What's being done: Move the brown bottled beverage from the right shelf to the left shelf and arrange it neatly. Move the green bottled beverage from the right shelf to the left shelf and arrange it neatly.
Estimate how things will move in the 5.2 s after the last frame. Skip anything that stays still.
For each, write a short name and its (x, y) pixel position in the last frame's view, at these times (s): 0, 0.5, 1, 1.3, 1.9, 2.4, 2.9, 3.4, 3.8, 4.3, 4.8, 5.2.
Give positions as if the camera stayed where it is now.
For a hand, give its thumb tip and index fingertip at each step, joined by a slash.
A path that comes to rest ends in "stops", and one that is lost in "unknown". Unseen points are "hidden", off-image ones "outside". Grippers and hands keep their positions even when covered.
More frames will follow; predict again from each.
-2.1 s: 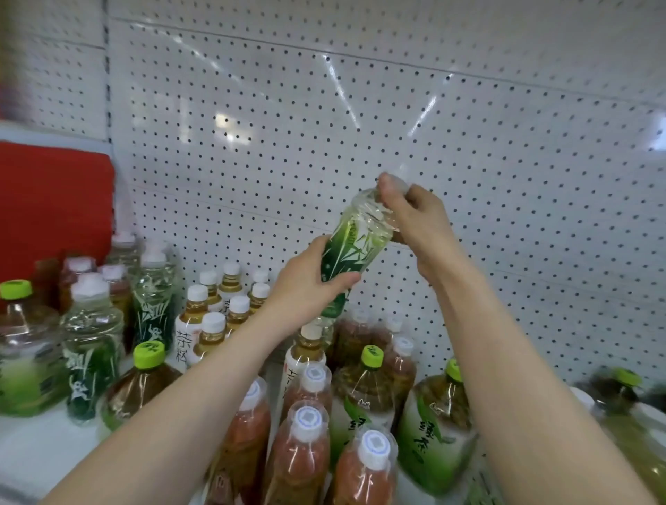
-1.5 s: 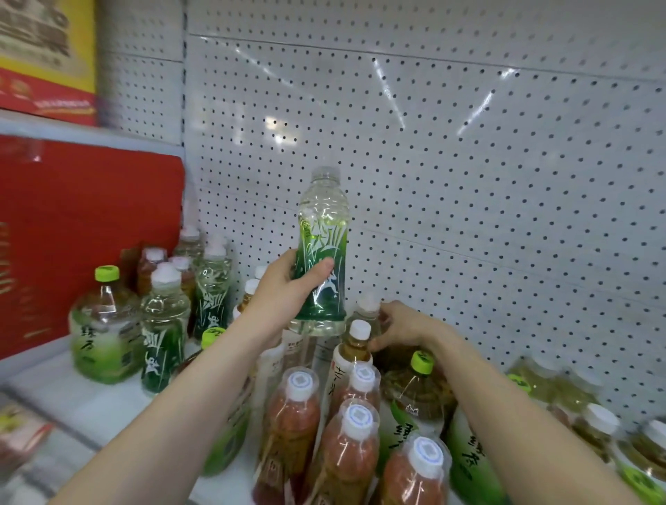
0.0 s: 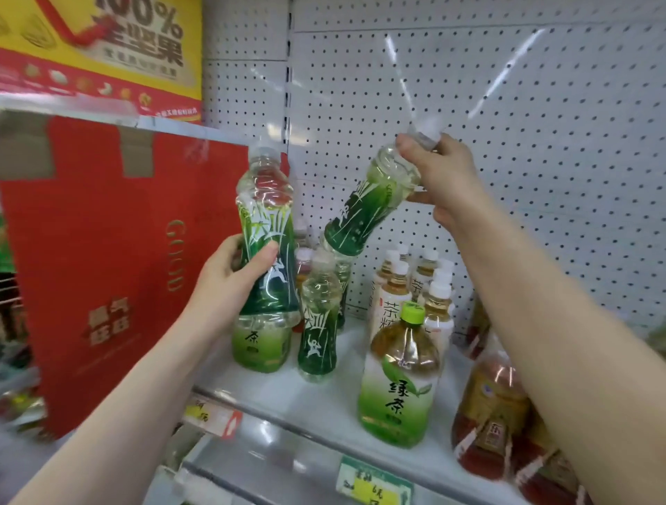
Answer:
green sports drink bottle: (267, 237) (253, 239) (258, 251) (266, 248) (353, 208) (381, 188) (333, 201) (343, 265) stops
green sports drink bottle: (373, 198) (336, 184) (324, 258) (310, 225) (310, 225) (310, 225) (310, 225) (310, 225) (310, 225) (310, 225) hidden hidden
gold and red energy drink bottle: (302, 279) (302, 279) (302, 279) (302, 279) (302, 279) (298, 279) (279, 173) (246, 269) (252, 289) (250, 289) (259, 264) (270, 332)
gold and red energy drink bottle: (278, 264) (278, 264) (278, 264) (278, 264) (278, 264) (278, 264) (278, 264) (278, 264) (278, 264) (277, 247) (315, 199) (353, 272)
left hand: (278, 247)/(272, 237) (258, 245)/(258, 236) (263, 258)/(262, 247) (269, 256)/(269, 241) (296, 238)/(293, 218) (306, 264)/(306, 249) (276, 104)/(268, 101) (242, 205)/(246, 199) (247, 220)/(253, 218) (248, 222)/(255, 222) (256, 187)/(266, 189) (275, 241)/(294, 247)
right hand: (398, 139)/(402, 142) (365, 129)/(379, 135) (308, 266)/(319, 254) (314, 220)/(324, 227) (368, 153)/(369, 163) (399, 143)/(414, 148) (325, 167)/(357, 155) (315, 249)/(327, 244) (268, 246)/(273, 222) (264, 232)/(279, 224) (333, 124)/(327, 149) (388, 164)/(360, 205)

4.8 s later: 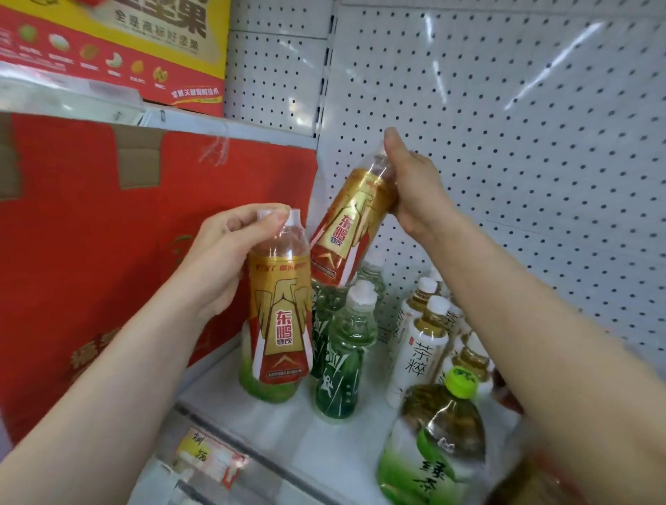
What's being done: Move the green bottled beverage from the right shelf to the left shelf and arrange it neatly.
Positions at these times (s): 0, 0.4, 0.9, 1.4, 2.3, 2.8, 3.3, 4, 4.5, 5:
gold and red energy drink bottle: (280, 302) (267, 449) outside outside outside (642, 343) (586, 384) (625, 423) stops
gold and red energy drink bottle: (352, 221) (396, 411) outside outside outside (634, 397) (626, 396) outside stops
left hand: (286, 215)/(296, 212) (309, 307)/(330, 302) outside outside outside outside/(652, 275) (599, 369)/(581, 346) outside outside outside
right hand: (385, 131)/(372, 159) (477, 216)/(426, 263) outside unknown

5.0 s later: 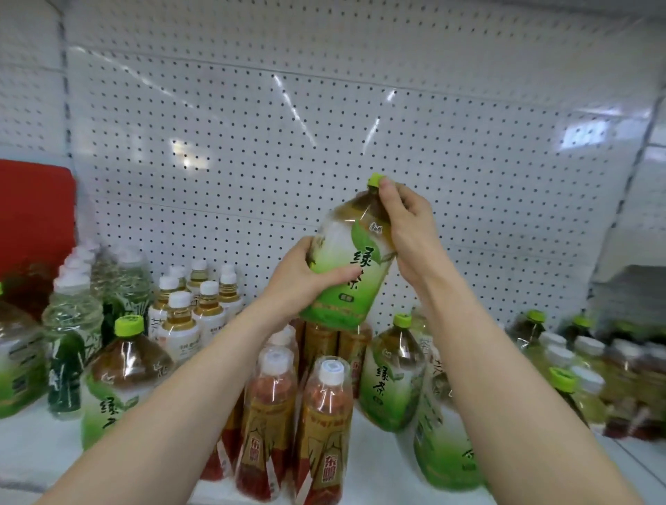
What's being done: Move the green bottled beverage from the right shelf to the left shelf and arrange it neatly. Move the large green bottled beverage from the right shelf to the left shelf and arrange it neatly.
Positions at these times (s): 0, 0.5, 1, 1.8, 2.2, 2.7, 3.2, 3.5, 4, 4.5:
large green tea bottle: (351, 260) (298, 289) (230, 382) outside outside outside outside (663, 448) (634, 444) (630, 436)
large green tea bottle: (392, 375) (392, 375) (372, 399) outside outside outside outside outside outside outside
gold and red energy drink bottle: hidden hidden hidden (653, 392) (653, 392) (653, 392) (653, 392) (653, 392) (653, 392) (660, 404)
left hand: (366, 272)/(337, 249) (306, 283)/(302, 281) (228, 392)/(234, 367) outside outside outside outside outside/(656, 435) outside/(628, 425) outside/(601, 410)
right hand: (383, 178)/(366, 195) (376, 354)/(415, 332) (350, 387)/(391, 346) (439, 487)/(478, 449) outside outside outside outside outside outside

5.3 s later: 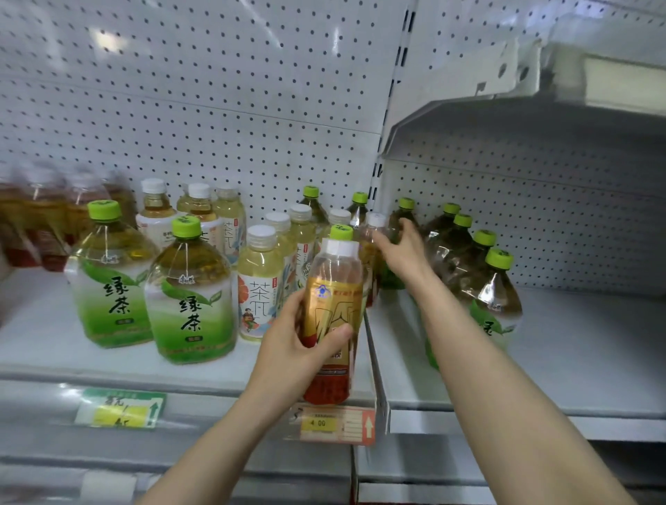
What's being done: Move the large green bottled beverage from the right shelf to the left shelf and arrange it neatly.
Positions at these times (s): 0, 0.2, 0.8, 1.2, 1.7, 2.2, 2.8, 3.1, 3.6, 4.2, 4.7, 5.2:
gold and red energy drink bottle: (332, 323) (318, 321) (307, 323) (193, 342) outside outside outside outside outside outside outside outside
gold and red energy drink bottle: (371, 255) (371, 253) (401, 295) (307, 325) outside (13, 235) outside outside outside outside outside hidden
left hand: (353, 333)/(326, 290) (339, 330)/(310, 292) (323, 333)/(308, 307) (192, 358)/(188, 322) outside outside outside outside outside outside outside outside
right hand: (373, 229)/(399, 216) (356, 240)/(382, 221) (388, 268)/(430, 238) (296, 265)/(329, 230) outside outside/(43, 177) outside outside outside outside outside/(17, 193) outside

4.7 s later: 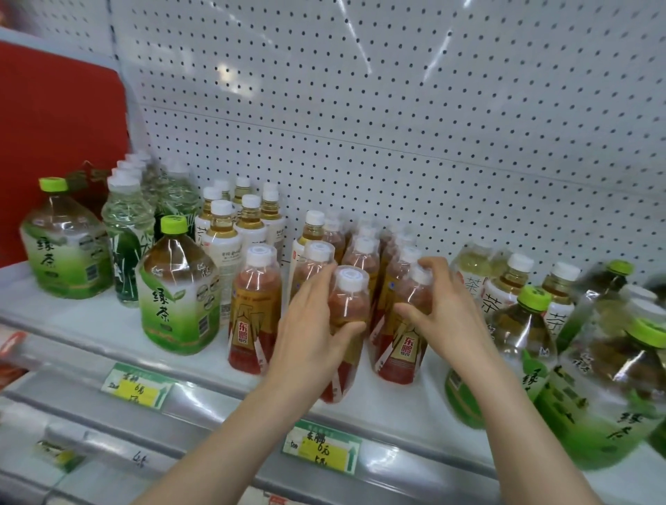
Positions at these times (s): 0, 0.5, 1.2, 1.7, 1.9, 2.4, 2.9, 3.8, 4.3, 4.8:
gold and red energy drink bottle: (343, 333) (356, 322) (356, 322) (356, 322) (356, 322) (356, 322) (356, 322) (354, 311) (340, 305) (324, 298)
gold and red energy drink bottle: (254, 309) (254, 309) (234, 316) (232, 314) (237, 313) (316, 302) (312, 304) (318, 297) (316, 305) (316, 305)
gold and red energy drink bottle: (312, 273) (312, 273) (312, 273) (282, 275) (294, 276) (313, 247) (313, 247) (313, 247) hidden hidden
white-label tea bottle: (308, 239) (308, 239) (251, 247) (246, 277) stops
left hand: (366, 321)/(338, 257) (315, 294)/(289, 247) (249, 314)/(218, 257) (247, 322)/(214, 256) (251, 339)/(214, 253) (330, 323)/(307, 272) (326, 336)/(298, 270) (336, 339)/(290, 270) (173, 251)/(171, 219) (171, 183)/(187, 177)
right hand: (394, 307)/(418, 264) (396, 260)/(416, 230) (234, 222)/(253, 224) (309, 271)/(307, 227) (310, 259)/(306, 209) (375, 288)/(388, 268) (374, 284)/(437, 239) (359, 296)/(435, 260) (231, 226)/(252, 210) (259, 176)/(269, 184)

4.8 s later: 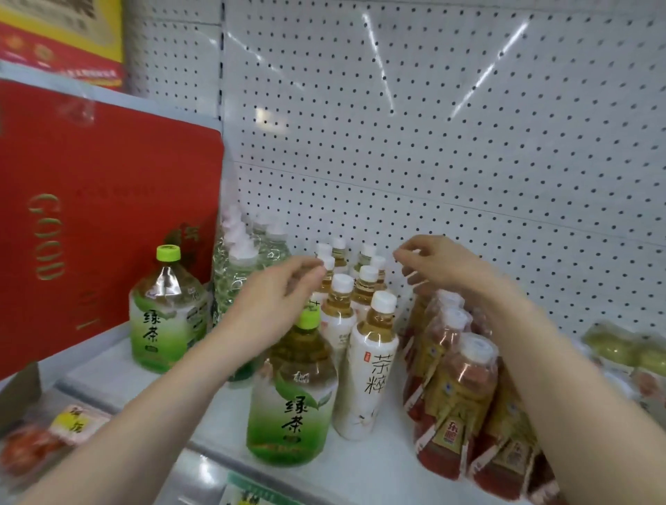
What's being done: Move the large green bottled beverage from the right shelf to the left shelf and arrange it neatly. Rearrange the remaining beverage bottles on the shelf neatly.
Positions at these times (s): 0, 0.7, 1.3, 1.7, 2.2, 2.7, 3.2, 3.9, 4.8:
white-label tea bottle: (367, 367) (367, 367) (367, 367) (372, 362) (352, 340) (355, 336) (355, 330) stops
large green tea bottle: (292, 390) (292, 390) (292, 390) (292, 390) (292, 390) (292, 390) (302, 380) (311, 387) outside
large green tea bottle: (166, 312) (166, 312) (166, 312) (166, 312) (166, 312) (166, 312) (166, 312) (184, 318) outside
white-label tea bottle: (336, 323) (336, 323) (336, 323) (331, 310) (304, 309) (310, 306) (305, 316) stops
white-label tea bottle: (325, 283) (325, 283) (316, 291) hidden hidden hidden (306, 278) (306, 278) hidden
white-label tea bottle: (364, 292) (364, 292) (362, 294) (338, 290) (338, 290) (338, 290) (338, 290) (338, 290) hidden
white-label tea bottle: hidden (338, 271) (332, 255) (332, 255) (332, 255) (332, 255) hidden hidden hidden
left hand: (326, 269)/(328, 256) (347, 258)/(348, 253) (334, 276)/(338, 257) (343, 302)/(348, 276) (314, 293)/(325, 269) (316, 299)/(321, 266) (211, 321)/(195, 280) (174, 335)/(158, 306) unknown
right hand: (393, 251)/(396, 258) (360, 266)/(364, 258) (346, 276)/(365, 273) (357, 306)/(371, 305) (349, 293)/(348, 282) (354, 295)/(353, 277) (259, 389)/(315, 319) (267, 398)/(316, 333) unknown

